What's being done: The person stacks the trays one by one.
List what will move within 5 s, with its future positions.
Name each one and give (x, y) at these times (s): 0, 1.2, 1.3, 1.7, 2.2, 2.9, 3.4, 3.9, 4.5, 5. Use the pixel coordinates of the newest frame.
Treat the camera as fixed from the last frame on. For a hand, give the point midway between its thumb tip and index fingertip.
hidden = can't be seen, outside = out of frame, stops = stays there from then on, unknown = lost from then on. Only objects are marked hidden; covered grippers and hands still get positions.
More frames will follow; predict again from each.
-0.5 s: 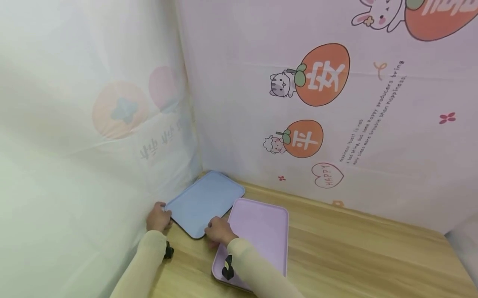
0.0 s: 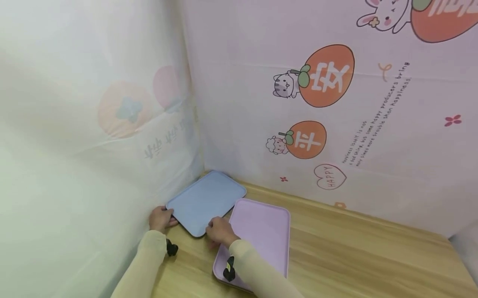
light blue tray: (206, 203) (204, 200) (205, 198) (205, 197) (206, 199) (212, 199) (219, 201) (222, 207) (226, 217) (230, 224)
left hand: (173, 211) (171, 209) (170, 209) (170, 209) (172, 208) (177, 208) (184, 205) (194, 211) (204, 212) (208, 216)
right hand: (213, 231) (225, 214) (227, 212) (232, 206) (236, 205) (242, 206) (251, 207) (257, 210) (263, 215) (267, 220)

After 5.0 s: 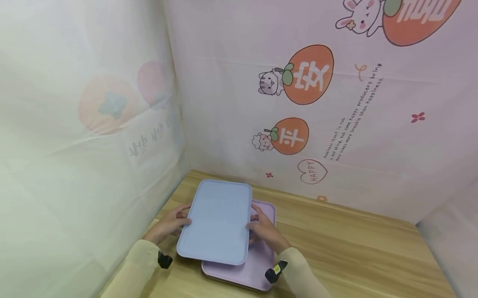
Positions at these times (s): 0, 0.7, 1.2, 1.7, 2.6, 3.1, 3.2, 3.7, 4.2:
light blue tray: (217, 220) (226, 227) (231, 230) (235, 234) (241, 238) stops
left hand: (196, 214) (203, 220) (208, 222) (214, 223) (220, 223) stops
right hand: (253, 215) (261, 220) (267, 225) (272, 228) (277, 232) stops

